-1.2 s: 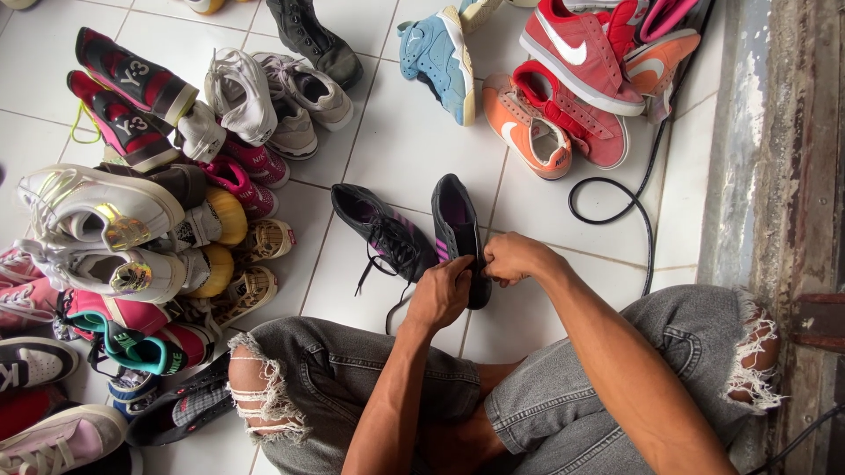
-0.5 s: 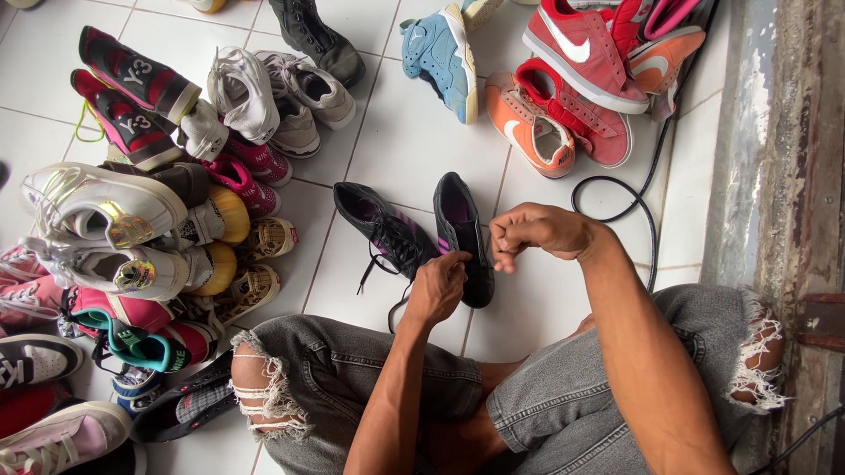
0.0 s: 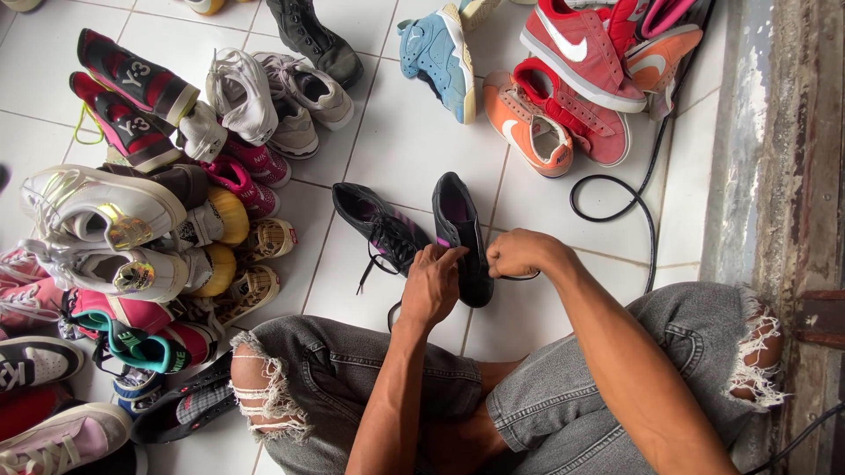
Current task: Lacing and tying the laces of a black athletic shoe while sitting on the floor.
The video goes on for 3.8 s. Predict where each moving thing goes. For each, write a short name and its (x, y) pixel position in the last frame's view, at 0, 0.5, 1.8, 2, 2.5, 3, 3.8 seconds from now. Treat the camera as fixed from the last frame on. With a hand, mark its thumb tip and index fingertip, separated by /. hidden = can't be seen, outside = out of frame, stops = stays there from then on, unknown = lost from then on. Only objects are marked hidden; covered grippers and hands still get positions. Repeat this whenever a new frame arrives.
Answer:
black shoelace: (508, 277) (524, 264) (483, 269) (498, 273) (513, 266) (512, 242) (513, 245)
left hand: (452, 268)/(465, 252) (449, 267)/(457, 264) (455, 262)/(462, 249) (456, 263)/(461, 253) (456, 265)/(457, 256) (461, 264)/(470, 250) (463, 275)/(461, 274)
right hand: (489, 271)/(497, 274) (524, 261)/(532, 267) (483, 278)/(498, 277) (490, 275)/(505, 274) (502, 256)/(507, 264) (494, 265)/(496, 245) (498, 268)/(507, 275)

